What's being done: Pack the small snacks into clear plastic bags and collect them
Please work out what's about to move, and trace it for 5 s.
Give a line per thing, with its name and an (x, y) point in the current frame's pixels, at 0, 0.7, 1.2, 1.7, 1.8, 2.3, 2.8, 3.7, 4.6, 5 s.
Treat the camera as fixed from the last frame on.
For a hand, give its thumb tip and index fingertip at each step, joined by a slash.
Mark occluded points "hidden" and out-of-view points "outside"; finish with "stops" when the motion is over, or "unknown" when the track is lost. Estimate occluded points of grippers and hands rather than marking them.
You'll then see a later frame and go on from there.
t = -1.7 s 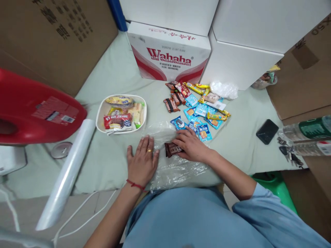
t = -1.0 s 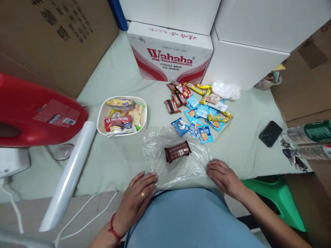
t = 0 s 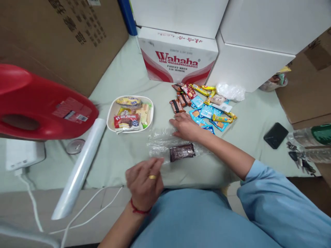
dark brown cocoa snack packets: (182, 152) (179, 151) (178, 151) (179, 147) (181, 147) (182, 147) (173, 151) (148, 125) (144, 112) (144, 112)
clear plastic wrap sheet: (176, 146) (177, 150) (177, 152) (181, 147) (183, 146) (184, 146) (174, 150) (148, 125) (143, 112) (143, 112)
left hand: (155, 167)/(164, 157) (151, 154)/(153, 144) (150, 149)/(147, 151) (174, 156)/(174, 152) (178, 156)/(182, 148) (180, 158)/(184, 149) (164, 156)/(170, 153) (153, 125)/(147, 123) (138, 100)/(129, 90) (138, 103)/(130, 91)
right hand: (174, 132)/(171, 124) (183, 161)/(171, 160) (181, 160)/(171, 160) (182, 162)/(173, 157) (182, 162)/(175, 159) (198, 145)/(199, 145) (165, 164)/(167, 150) (188, 139)/(185, 135) (200, 137)/(195, 138) (210, 132)/(206, 130)

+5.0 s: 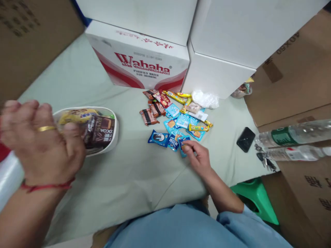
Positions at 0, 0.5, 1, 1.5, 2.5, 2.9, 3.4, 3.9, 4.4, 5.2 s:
clear plastic wrap sheet: hidden hidden (203, 105) (167, 141) (154, 139) (156, 142) (156, 138) (161, 139) (158, 140) (170, 139)
crumpled clear plastic wad: hidden hidden (207, 104) (190, 130) (200, 115) (204, 110) (201, 113) stops
left hand: (78, 127)/(69, 107) (139, 179)/(129, 192) (145, 163)/(148, 158) (169, 144)/(166, 137) (158, 140)/(153, 142) (159, 142)/(156, 140) (162, 143)/(152, 138) (163, 142)/(158, 141) (161, 142)/(153, 140) (168, 148)/(166, 140)
right hand: (185, 148)/(181, 145) (208, 101)/(206, 100) (211, 102)/(216, 104) (196, 129)/(197, 131) (175, 123)/(173, 120) (211, 106)/(213, 99) (164, 139)/(163, 137) (161, 145)/(161, 140) (162, 144)/(165, 139) (176, 132)/(179, 134)

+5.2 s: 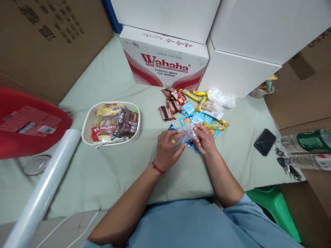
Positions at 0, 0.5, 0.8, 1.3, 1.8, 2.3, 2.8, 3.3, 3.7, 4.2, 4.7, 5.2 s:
clear plastic wrap sheet: (187, 134) (179, 133) (178, 134) (176, 136) (180, 141) (187, 150) (173, 154) (169, 157) (173, 158) (166, 156) (158, 164) (156, 179)
left hand: (184, 143)/(183, 135) (176, 136)/(176, 136) (166, 128)/(165, 132) (166, 129)/(167, 135) (165, 126)/(172, 136) (177, 139)/(177, 148) (164, 148)/(171, 153) (150, 146)/(159, 147) (147, 143)/(151, 150) (162, 166)/(159, 168) (160, 164)/(153, 167) (155, 175)/(150, 182)
right hand: (194, 127)/(196, 130) (180, 137)/(184, 136) (189, 130)/(192, 131) (184, 133)/(185, 131) (195, 131)/(195, 134) (207, 145)/(204, 147) (183, 150)/(191, 139) (193, 150)/(195, 150) (209, 153)/(211, 154) (188, 175)/(184, 177) (177, 196)/(173, 192) (169, 181)/(167, 163)

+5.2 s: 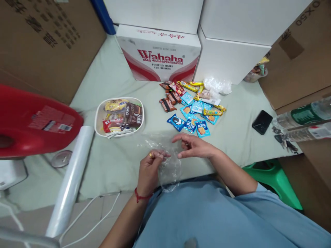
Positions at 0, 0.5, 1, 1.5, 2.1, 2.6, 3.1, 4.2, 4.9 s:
clear plastic wrap sheet: (165, 158) (163, 158) (168, 148) (173, 150) (169, 150) (177, 154) (180, 154) (173, 149) (169, 149)
left hand: (165, 155)/(161, 162) (158, 151)/(160, 157) (147, 144)/(152, 153) (168, 151)/(170, 146) (145, 155)/(134, 150) (164, 162)/(165, 157) (162, 149)/(159, 136) (148, 148)/(146, 138) (148, 159)/(145, 147)
right hand: (177, 158)/(173, 145) (178, 156)/(178, 147) (187, 153)/(192, 154) (176, 138)/(179, 129) (197, 132)/(199, 136) (200, 134)/(202, 136) (203, 133)/(204, 136) (166, 191)/(155, 181) (160, 164)/(153, 159)

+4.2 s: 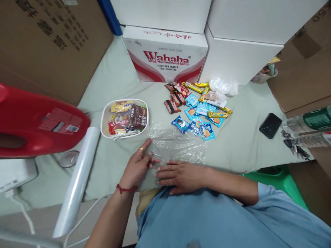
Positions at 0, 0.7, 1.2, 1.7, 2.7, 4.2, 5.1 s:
clear plastic wrap sheet: (177, 152) (173, 151) (173, 152) (173, 154) (179, 161) stops
orange-brown snack packets: (174, 103) (174, 103) (174, 103) (174, 103) (173, 105) (185, 147) (175, 153)
left hand: (153, 150)/(150, 140) (152, 162)/(149, 149) (147, 165)/(143, 173) (145, 181)/(137, 187) (171, 154)/(162, 138) (167, 161)/(162, 143) (169, 165)/(157, 144)
right hand: (170, 194)/(159, 184) (164, 167)/(157, 161) (161, 173)/(154, 156) (162, 178)/(154, 161) (176, 96)/(184, 97) (190, 155)/(184, 137) (181, 161)/(171, 144)

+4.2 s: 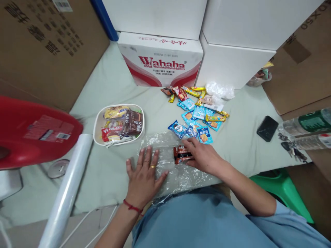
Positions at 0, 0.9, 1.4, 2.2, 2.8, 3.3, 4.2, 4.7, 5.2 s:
clear plastic wrap sheet: (177, 167) (177, 167) (177, 167) (173, 171) (172, 163) (172, 150) (166, 151) (171, 152) (158, 150)
orange-brown snack packets: (182, 154) (172, 161) (172, 160) (175, 157) (175, 157) (175, 157) (171, 158) (174, 159) (167, 159)
left hand: (164, 170)/(158, 150) (166, 173)/(153, 151) (166, 172)/(152, 151) (147, 181)/(154, 180) (153, 180)/(159, 175) (148, 159)/(146, 164) (154, 188)/(163, 182) (167, 165)/(171, 157) (165, 162)/(171, 161)
right hand: (187, 162)/(181, 143) (178, 168)/(168, 151) (178, 160)/(171, 152) (202, 165)/(199, 167) (194, 148)/(196, 150) (199, 139)/(199, 141) (171, 150)/(171, 152) (173, 137)/(171, 133) (172, 159)/(167, 158)

